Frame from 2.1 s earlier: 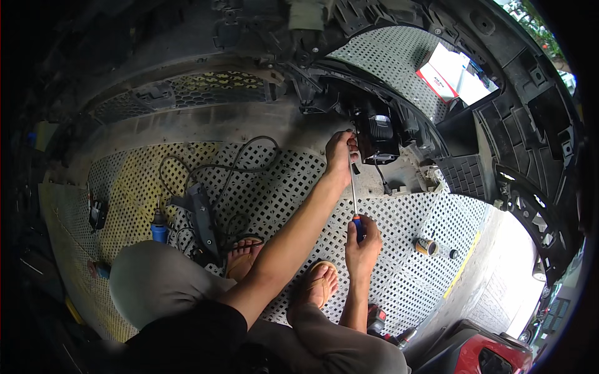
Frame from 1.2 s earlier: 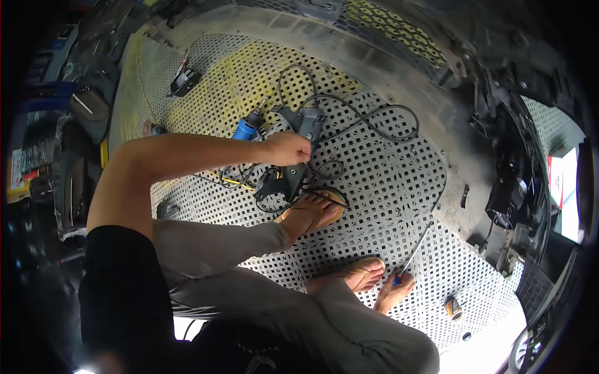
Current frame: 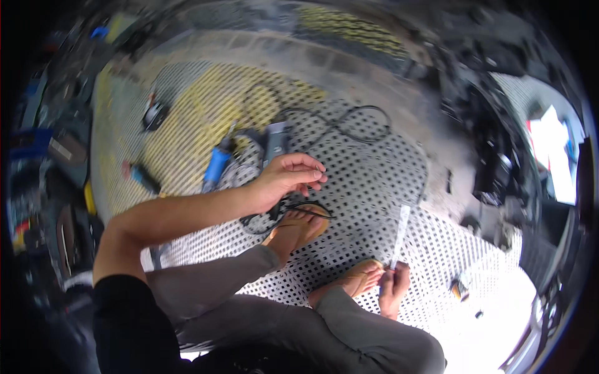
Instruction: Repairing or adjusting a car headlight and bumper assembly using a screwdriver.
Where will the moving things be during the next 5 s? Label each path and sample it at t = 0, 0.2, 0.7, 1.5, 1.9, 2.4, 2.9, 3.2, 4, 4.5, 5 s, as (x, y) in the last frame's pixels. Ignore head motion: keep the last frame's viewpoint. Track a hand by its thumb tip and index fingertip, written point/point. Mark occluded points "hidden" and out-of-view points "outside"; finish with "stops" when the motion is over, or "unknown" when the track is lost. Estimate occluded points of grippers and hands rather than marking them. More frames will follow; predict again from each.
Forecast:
blue-handled screwdriver: (394, 262) (386, 258) (393, 263) (396, 272) (396, 262) (400, 262) (402, 254) (404, 249) (411, 246) (416, 235) (420, 227)
small metal screw with washer: (324, 174) (379, 172) (406, 186) (470, 218) (463, 211) (431, 204) (430, 185) (430, 175) (441, 169) (451, 159) (460, 150)
small metal nut: hidden hidden hidden hidden hidden hidden (409, 138) (410, 140) (437, 137) (465, 139) hidden
left hand: (318, 180)/(323, 175) (368, 174)/(380, 170) (400, 182)/(408, 180) (468, 213)/(472, 221) (457, 211)/(468, 215) (453, 185)/(463, 199) (407, 145)/(406, 134) (409, 142)/(410, 135) (435, 139)/(435, 132) (461, 136)/(458, 133) (465, 138)/(460, 134)
right hand: (389, 272)/(389, 267) (381, 269)/(384, 263) (389, 271)/(394, 267) (398, 277)/(391, 266) (390, 270)/(388, 265) (391, 269)/(395, 265) (394, 261)/(399, 257) (396, 257)/(401, 253) (403, 253)/(406, 250) (408, 243)/(410, 242) (414, 235)/(413, 233)

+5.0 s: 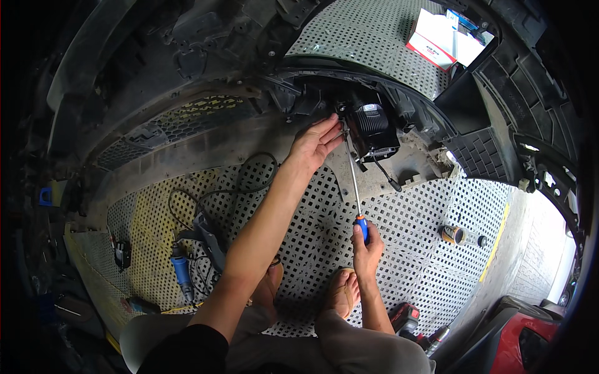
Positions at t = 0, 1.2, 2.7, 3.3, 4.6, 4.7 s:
blue-handled screwdriver: (359, 216) (363, 210) (374, 207) (376, 207) (362, 208) (360, 207)
left hand: (335, 118)/(332, 118) (336, 115)/(335, 115) (341, 131)/(333, 104) (345, 125)/(333, 105) stops
right hand: (356, 227)/(358, 225) (361, 221)/(361, 221) (371, 221)/(386, 207) (370, 226)/(389, 210) (376, 218)/(351, 219) (376, 221)/(355, 215)

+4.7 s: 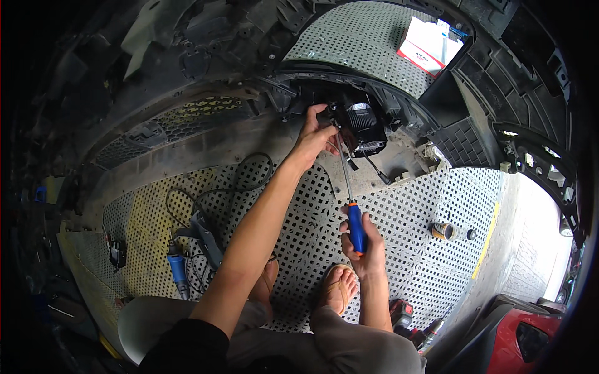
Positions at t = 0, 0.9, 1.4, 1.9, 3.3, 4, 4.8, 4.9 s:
left hand: (336, 128)/(326, 109) (334, 124)/(325, 106) (333, 125)/(326, 108) (320, 107)/(326, 108) (325, 107)/(326, 110) stops
right hand: (367, 214)/(347, 210) (348, 228)/(361, 215) (362, 223)/(359, 215) (352, 222)/(368, 208) (361, 216)/(360, 205) (375, 211)/(358, 203) (355, 217)/(363, 201) (356, 217)/(362, 201)

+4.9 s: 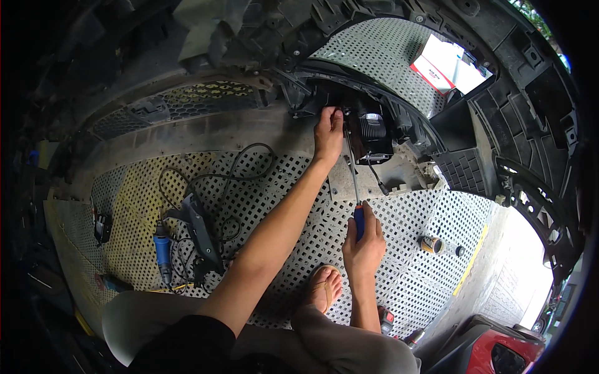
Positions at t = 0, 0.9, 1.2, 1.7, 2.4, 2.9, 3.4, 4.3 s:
blue-handled screwdriver: (358, 205) (356, 202) (342, 199) (362, 205) (356, 204) (361, 211) (358, 201) (380, 192)
left hand: (338, 111)/(339, 112) (337, 111)/(340, 110) (341, 112)/(338, 110) (345, 114)/(345, 113) (339, 112)/(338, 109) (336, 112)/(337, 106) (343, 108)/(340, 97) (361, 106)/(355, 99)
right hand: (352, 221)/(360, 206) (355, 219)/(358, 200) (353, 214)/(361, 194) (356, 216)/(364, 195) (353, 215)/(358, 195) (360, 225)/(368, 205) (359, 213)/(363, 194) (363, 129)/(364, 121)

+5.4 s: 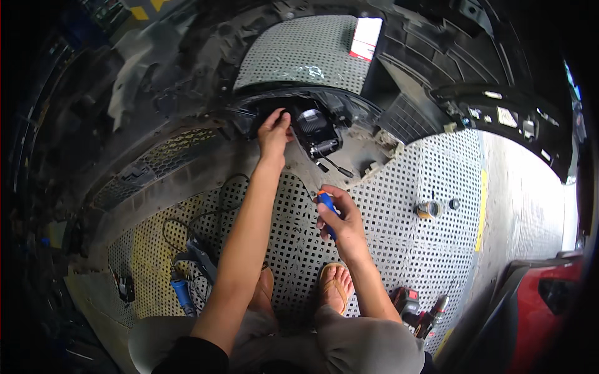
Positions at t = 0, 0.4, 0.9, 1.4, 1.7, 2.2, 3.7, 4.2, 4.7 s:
blue-handled screwdriver: (320, 194) (322, 188) (320, 183) (322, 189) (327, 186) (333, 187) (328, 191) stops
left hand: (290, 112)/(288, 108) (287, 109)/(284, 104) (278, 115)/(280, 105) (282, 111)/(284, 106) (294, 115)/(290, 106) (215, 237)/(217, 228) (194, 246)/(193, 241) (224, 201)/(230, 202) (296, 119)/(293, 123)
right hand: (324, 205)/(326, 188) (323, 199)/(324, 184) (324, 202)/(328, 185) (320, 199)/(326, 183) (329, 197)/(335, 176) (330, 192)/(332, 180) (326, 203)/(330, 189) (349, 198)/(329, 186) (343, 203)/(339, 185)

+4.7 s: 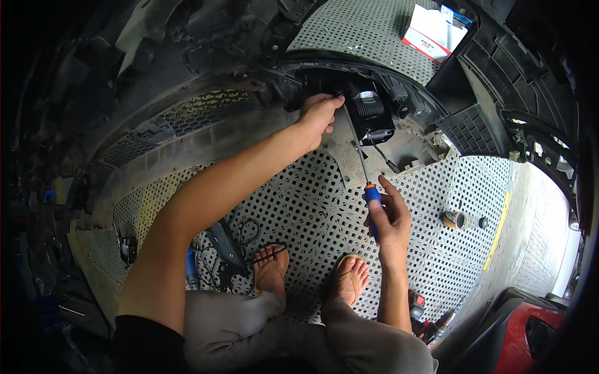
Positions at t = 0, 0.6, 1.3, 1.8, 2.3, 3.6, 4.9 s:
right hand: (384, 201)/(381, 180) (389, 210)/(380, 200) (405, 211)/(389, 205) (379, 210)/(385, 208) (394, 205)/(367, 208) (371, 214)/(385, 203) (385, 207)/(377, 202)

